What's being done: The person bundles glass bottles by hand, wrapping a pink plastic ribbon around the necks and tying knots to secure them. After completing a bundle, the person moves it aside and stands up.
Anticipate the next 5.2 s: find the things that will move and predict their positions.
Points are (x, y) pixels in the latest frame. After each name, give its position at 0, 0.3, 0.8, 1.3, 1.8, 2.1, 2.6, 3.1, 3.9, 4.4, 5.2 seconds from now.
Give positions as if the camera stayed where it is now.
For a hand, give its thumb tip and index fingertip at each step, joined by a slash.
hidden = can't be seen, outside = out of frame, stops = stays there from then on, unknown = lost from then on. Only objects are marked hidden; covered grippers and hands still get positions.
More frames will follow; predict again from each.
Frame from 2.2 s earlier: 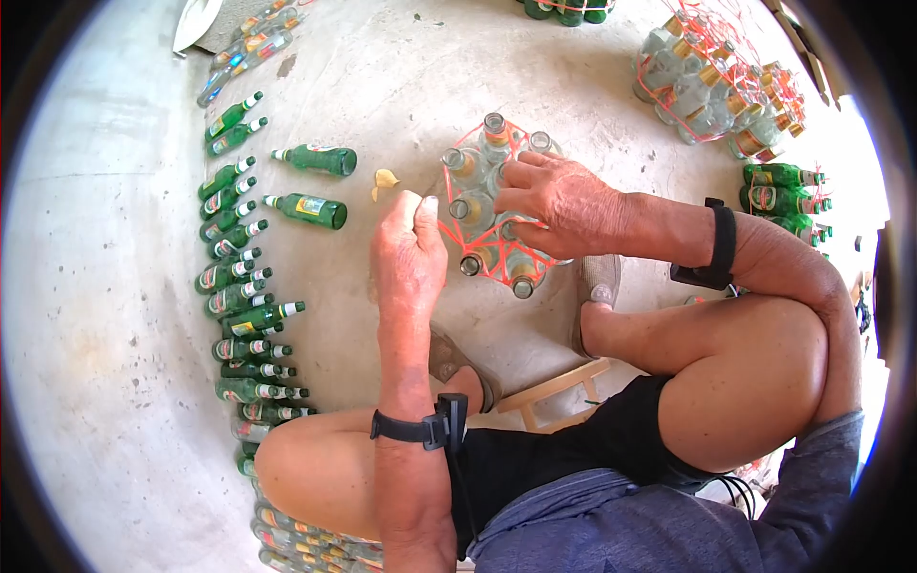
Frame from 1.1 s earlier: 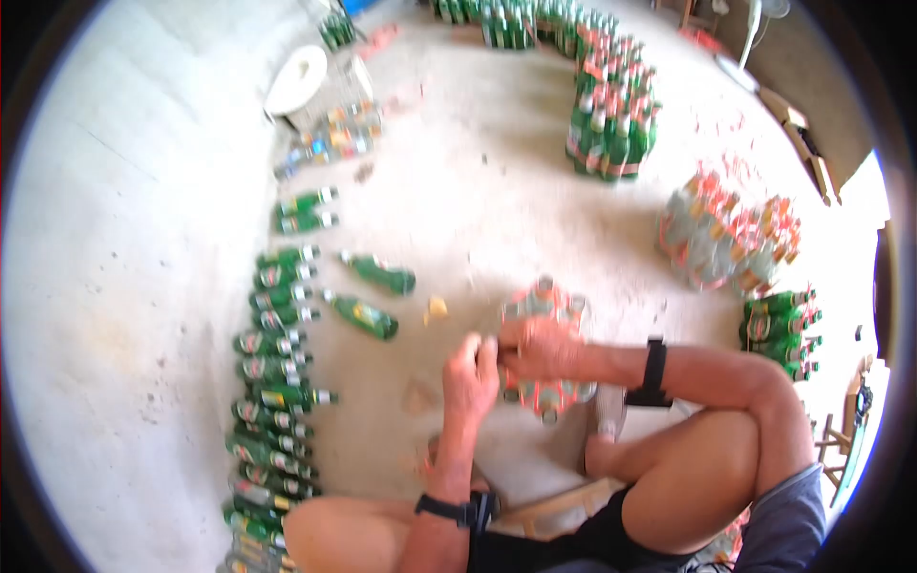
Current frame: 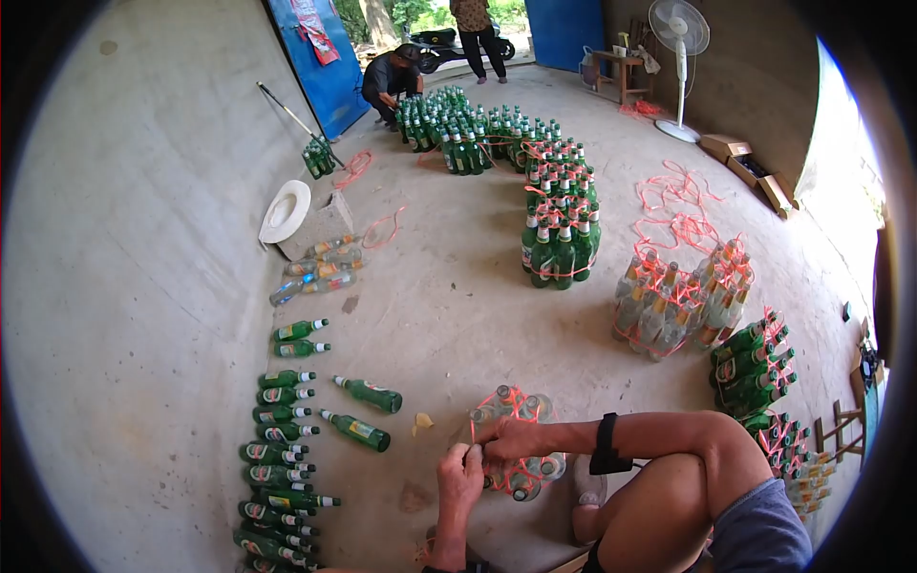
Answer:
pink plastic ribbon: (480, 447) (488, 455) (490, 467) (489, 461) (491, 459) (492, 458) (495, 457) (500, 456) (492, 454) (490, 452) (495, 436)
left hand: (477, 448)/(474, 458) (487, 453)/(485, 459) (508, 478)/(513, 487) (489, 465)/(480, 456) (494, 467)/(490, 455) (495, 467)/(489, 454) (496, 462)/(491, 456) (492, 455)/(486, 451) (483, 448)/(479, 437) (483, 441)/(483, 436) (488, 432)/(490, 430)
right hand: (483, 455)/(474, 461) (480, 450)/(480, 462) (485, 458)/(480, 454) (493, 449)/(486, 450) (502, 443)/(496, 444) (506, 441)/(500, 442) (513, 437)/(502, 437) (510, 431)/(508, 425) (504, 425)/(496, 418) (500, 426)/(502, 418) (488, 421)/(510, 423)

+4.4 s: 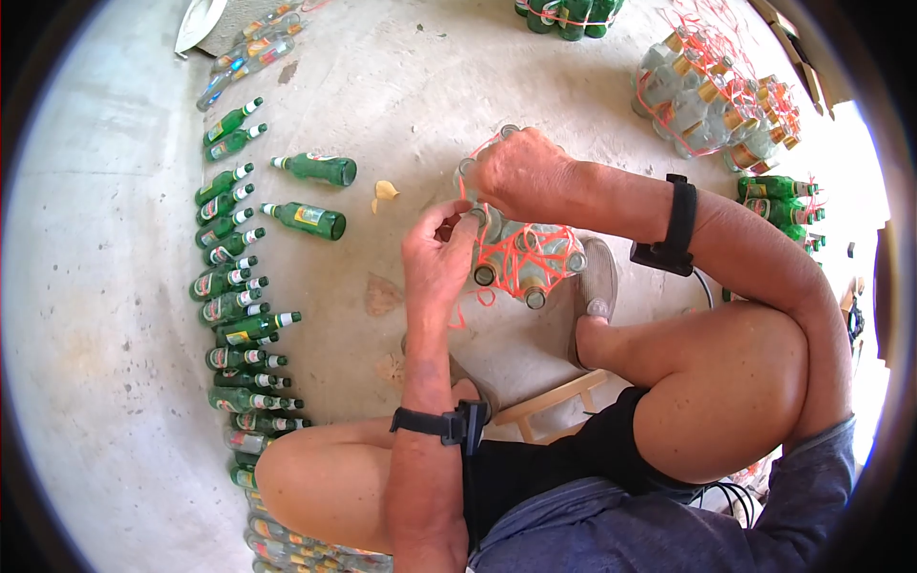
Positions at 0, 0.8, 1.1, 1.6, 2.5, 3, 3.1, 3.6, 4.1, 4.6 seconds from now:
pink plastic ribbon: (481, 233) (490, 208) (491, 207) (497, 191) (522, 199) (525, 191) (529, 193) (515, 204) (520, 205) (518, 227)
left hand: (472, 217)/(471, 207) (479, 201)/(481, 198) (483, 207)/(483, 202) (488, 201)/(484, 200) (495, 204)/(496, 197) (493, 205)/(494, 197) (493, 205)/(494, 197) (496, 206)/(493, 198) (500, 212)/(497, 205) (494, 240)/(489, 232)
right hand: (497, 193)/(499, 181) (479, 183)/(514, 188) (477, 187)/(508, 191) (512, 160)/(520, 174) (579, 240)/(584, 206) (596, 220)/(592, 216) (598, 244)/(589, 243) (578, 276)/(576, 243) (570, 280)/(570, 251) (588, 248)/(572, 225)

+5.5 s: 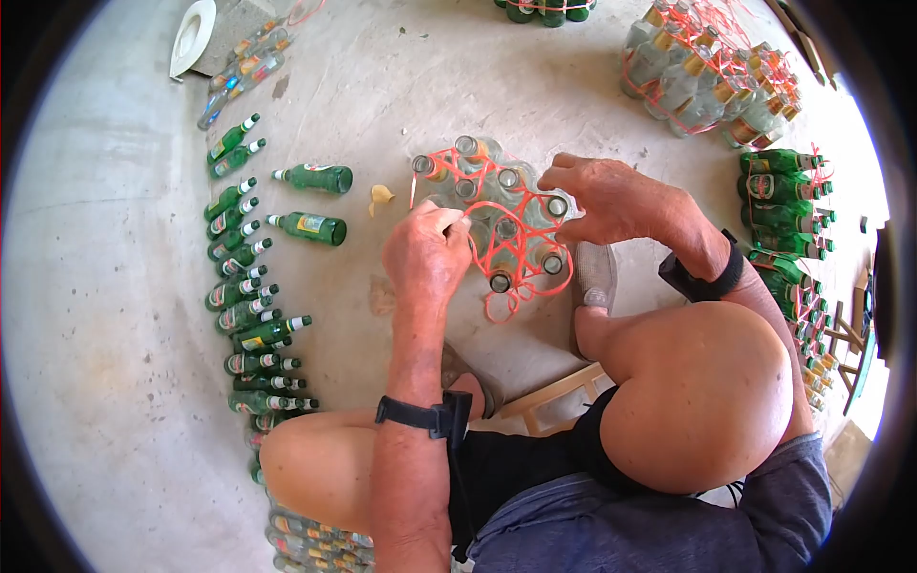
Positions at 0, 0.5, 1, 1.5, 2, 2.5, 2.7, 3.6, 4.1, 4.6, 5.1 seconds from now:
pink plastic ribbon: (486, 205) (466, 222) (472, 208) (478, 224) (479, 243) (469, 239) (469, 243) (469, 260) (443, 240) (449, 254) (432, 249)
left hand: (460, 223)/(456, 218) (457, 222)/(453, 216) (459, 221)/(456, 220) (456, 221)/(452, 215) (453, 220)/(453, 214) (455, 221)/(455, 221) (455, 221)/(451, 220) (446, 251)/(442, 242) (447, 246)/(449, 239) (443, 247)/(450, 245) (419, 249)/(435, 254)
right hand: (567, 223)/(548, 193) (469, 211)/(469, 199) (507, 220)/(493, 215) (497, 232)/(507, 253) (533, 285)/(526, 293) (460, 218)/(470, 225) (459, 219)/(479, 222) (464, 213)/(470, 211) (460, 216)/(464, 211) (454, 240)/(450, 231) (444, 279)/(447, 265)

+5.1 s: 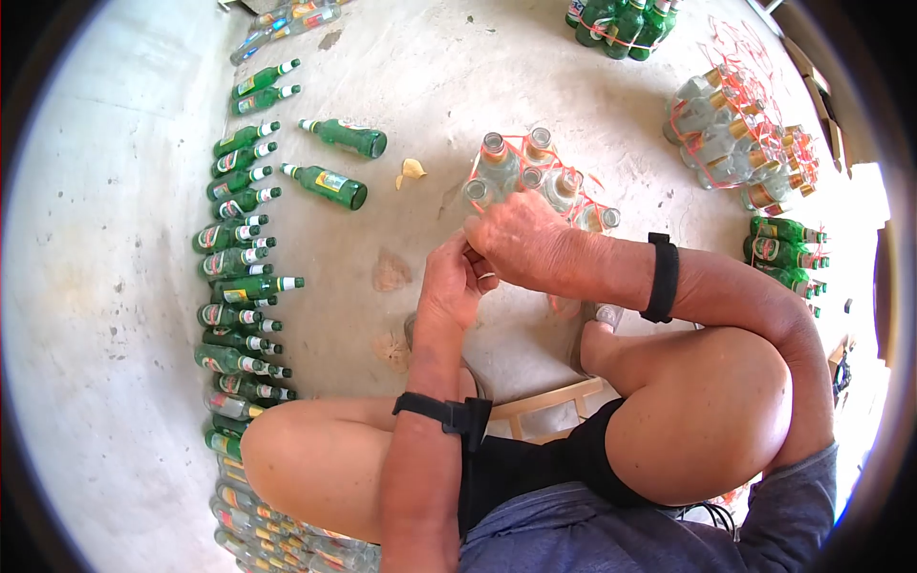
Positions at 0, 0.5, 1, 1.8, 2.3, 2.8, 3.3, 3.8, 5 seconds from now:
pink plastic ribbon: (484, 229) (493, 225) (495, 231) (510, 266) (489, 236) (488, 234) (494, 230) (497, 226) (492, 220)
left hand: (468, 227)/(483, 235) (483, 228)/(497, 227) (491, 233)/(489, 242) (493, 234)/(495, 238) (491, 233)/(494, 235) (482, 238)/(482, 241) (485, 234)/(485, 235) (485, 230)/(486, 232) (492, 207)/(487, 213)
right hand: (494, 261)/(499, 248) (511, 270)/(509, 257) (526, 275)/(522, 267) (600, 402)/(605, 396) (510, 239)/(511, 228) (515, 242)/(503, 223) (536, 229)/(516, 219) (532, 210)/(517, 207) (525, 215)/(503, 214)

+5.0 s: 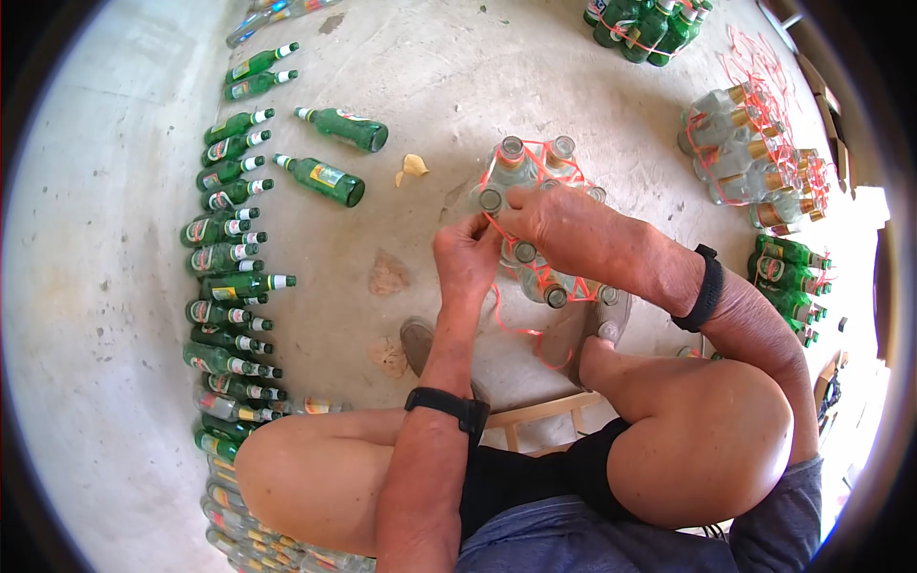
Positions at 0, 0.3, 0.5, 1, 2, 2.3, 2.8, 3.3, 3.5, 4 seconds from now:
pink plastic ribbon: (504, 235) (505, 239) (506, 237) (512, 239) (516, 234) (516, 233) (525, 223) (527, 222) (526, 222) (514, 231)
left hand: (504, 218)/(497, 223) (502, 223)/(498, 227) (506, 221)/(504, 223) (503, 217)/(507, 233) (504, 227)/(515, 232) (500, 232)/(513, 234) (516, 223)/(519, 231) (517, 224)/(515, 233) (516, 224)/(513, 233) (503, 236)/(501, 242)
right hand: (542, 233)/(519, 231) (537, 235)/(519, 231) (533, 234)/(523, 224) (543, 224)/(566, 215) (560, 187)/(561, 183) (555, 176)/(564, 173) (553, 172)/(559, 167) (564, 175)/(553, 173) (570, 179)/(559, 177) (573, 184)/(560, 179)

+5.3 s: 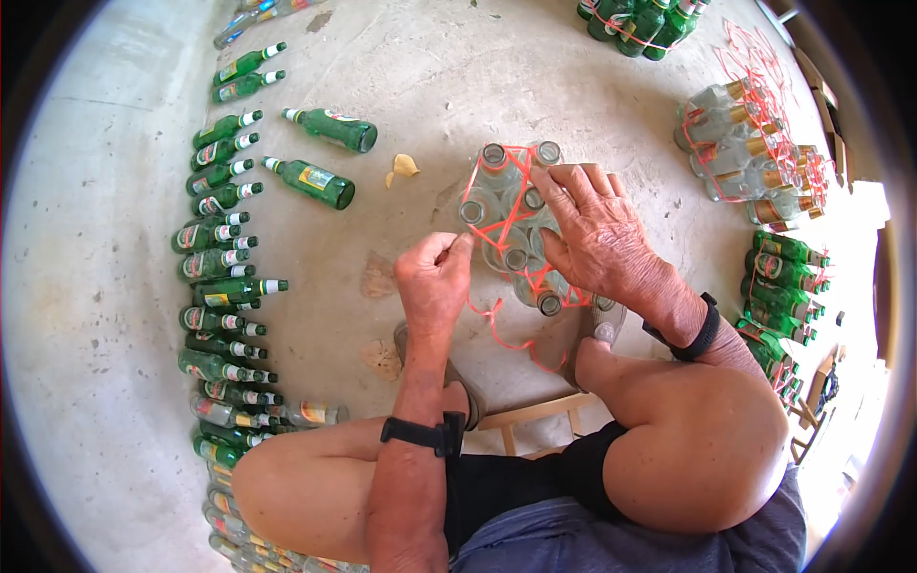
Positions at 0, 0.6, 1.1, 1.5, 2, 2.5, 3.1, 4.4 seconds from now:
bundle of clear glass bottles: (534, 229) (539, 227) (552, 223) (555, 221) (568, 223) (580, 221) stops
pink plastic ribbon: (483, 236) (490, 234) (503, 228) (511, 228) (543, 252) (556, 255) (537, 247) (530, 248)
left hand: (466, 236)/(462, 246) (471, 234)/(466, 244) (490, 220)/(487, 226) (498, 212)/(492, 223) (529, 247)/(521, 256) (546, 238)/(536, 242) (530, 226)/(522, 229) (511, 216)/(506, 221)
right hand: (552, 233)/(542, 172) (556, 240)/(546, 175) (559, 237)/(558, 181) (591, 289)/(582, 248) (622, 277)/(604, 252) (634, 267)/(624, 254) (632, 268)/(618, 253) (618, 291)/(612, 270)

